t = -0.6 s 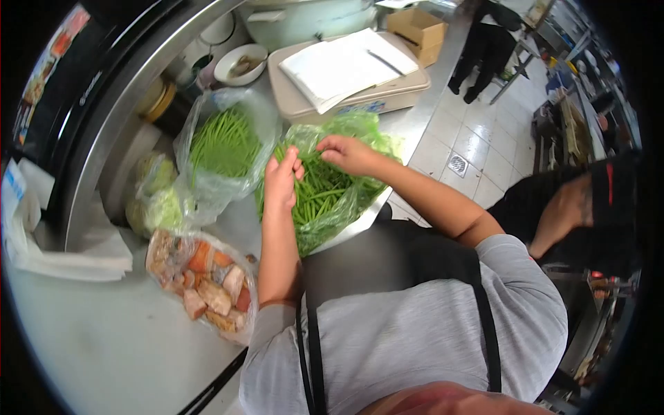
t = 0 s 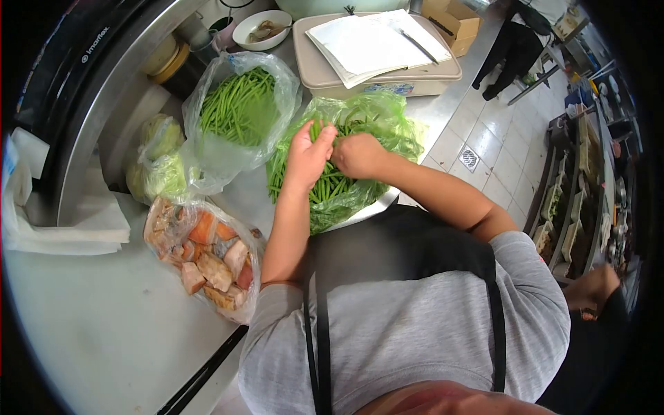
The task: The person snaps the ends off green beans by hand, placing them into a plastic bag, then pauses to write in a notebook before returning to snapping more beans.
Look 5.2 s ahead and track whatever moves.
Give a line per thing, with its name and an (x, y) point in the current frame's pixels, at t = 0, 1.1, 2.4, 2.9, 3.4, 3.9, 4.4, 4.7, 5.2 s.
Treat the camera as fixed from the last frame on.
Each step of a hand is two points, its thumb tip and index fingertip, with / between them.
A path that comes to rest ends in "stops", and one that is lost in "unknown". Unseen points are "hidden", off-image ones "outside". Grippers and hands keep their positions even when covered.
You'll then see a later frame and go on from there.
green bean: hidden hidden hidden hidden (360, 132) (349, 129) (347, 125) (343, 121) (357, 121)
left hand: (327, 124)/(329, 130) (332, 138)/(324, 131) (271, 72)/(267, 69) (335, 115)/(334, 113) (359, 124)/(368, 125) (346, 118)/(353, 117) (342, 111)/(354, 113) (349, 116)/(361, 119) (356, 133)/(353, 134)
right hand: (339, 158)/(343, 158) (353, 124)/(355, 120) (395, 116)/(405, 105) (379, 140)/(379, 131) (371, 145)/(368, 131) (360, 143)/(363, 142) (368, 139)/(365, 143) (375, 122)/(368, 122) (379, 121)/(383, 117)

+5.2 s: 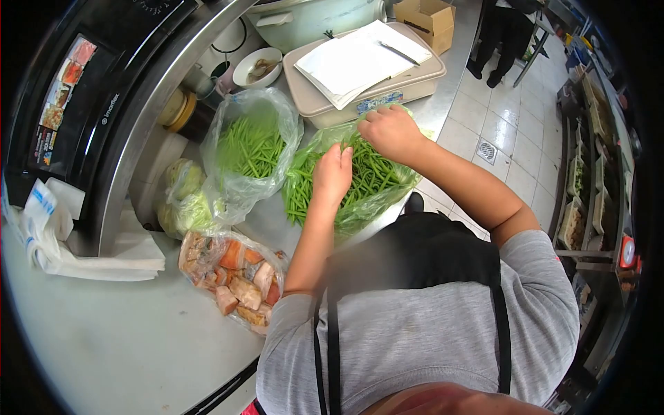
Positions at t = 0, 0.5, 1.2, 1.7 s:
green bean: (348, 139) (338, 138) (351, 159) (354, 156)
left hand: (348, 150)/(348, 151) (346, 140)/(352, 151) (362, 165)/(357, 164) (357, 165)/(349, 167)
right hand: (366, 135)/(369, 131) (367, 109)/(368, 123) (352, 154)/(359, 161) (369, 162)/(370, 159)

